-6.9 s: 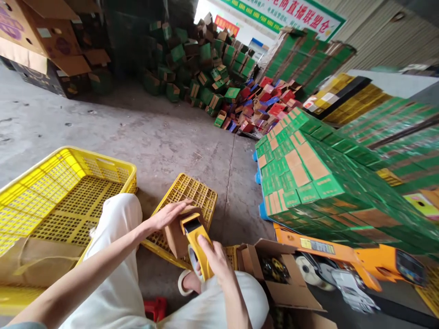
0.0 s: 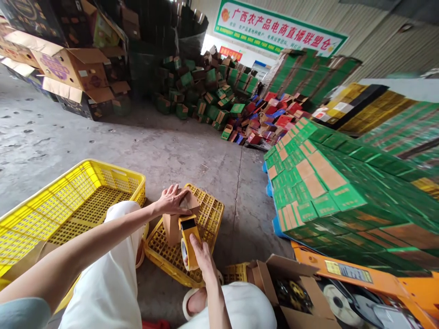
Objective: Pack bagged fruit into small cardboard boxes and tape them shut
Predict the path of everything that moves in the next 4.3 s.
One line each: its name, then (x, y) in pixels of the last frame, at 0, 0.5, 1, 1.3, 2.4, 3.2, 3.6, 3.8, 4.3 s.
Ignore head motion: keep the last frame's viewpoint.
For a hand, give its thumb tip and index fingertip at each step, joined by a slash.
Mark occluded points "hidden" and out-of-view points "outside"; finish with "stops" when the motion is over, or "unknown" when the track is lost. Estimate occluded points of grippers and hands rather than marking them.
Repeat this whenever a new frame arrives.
small brown cardboard box: (178, 216) (185, 237) (179, 250) stops
yellow tape dispenser: (190, 241) (188, 239) (186, 237) (185, 236) (187, 242) (187, 245) (187, 249) stops
left hand: (189, 212)/(189, 191) (189, 221)/(189, 201) (177, 212)/(182, 210) (175, 215)/(182, 212) (175, 234)/(180, 215) (174, 247)/(182, 222) (174, 250)/(183, 224) (174, 250)/(183, 226) (173, 260)/(185, 230)

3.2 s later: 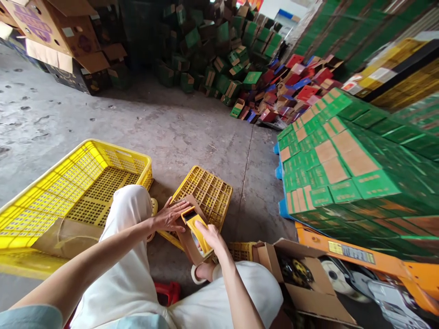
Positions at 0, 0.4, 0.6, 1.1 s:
left hand: (185, 231)/(193, 207) (185, 233)/(193, 209) (185, 233)/(193, 210) (185, 243)/(195, 214)
right hand: (197, 219)/(196, 234) (197, 222)/(195, 237) (200, 227)/(200, 241) (198, 228)/(198, 242)

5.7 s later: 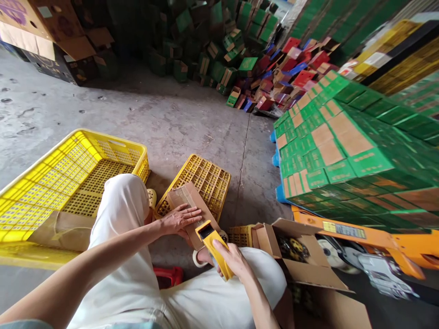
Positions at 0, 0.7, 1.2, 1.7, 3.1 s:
small brown cardboard box: (192, 211) (192, 213) (192, 212) (192, 212) (192, 197)
left hand: (190, 237)/(203, 217) (194, 246)/(208, 224) (193, 244)/(206, 224) (197, 249)/(210, 229) (192, 232)/(206, 217)

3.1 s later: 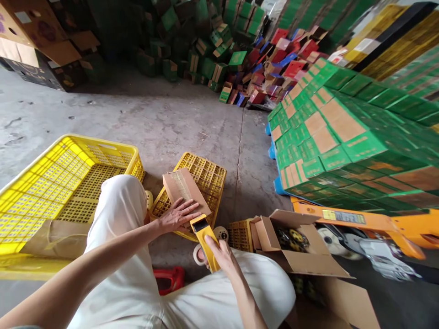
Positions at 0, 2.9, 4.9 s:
small brown cardboard box: (186, 195) (186, 197) (192, 212)
yellow tape dispenser: (206, 241) (226, 211) (217, 198)
left hand: (189, 230)/(201, 214) (193, 233)/(199, 218) (175, 189)/(175, 185)
right hand: (208, 235)/(207, 246) (221, 212)/(221, 214) (215, 212)/(215, 216)

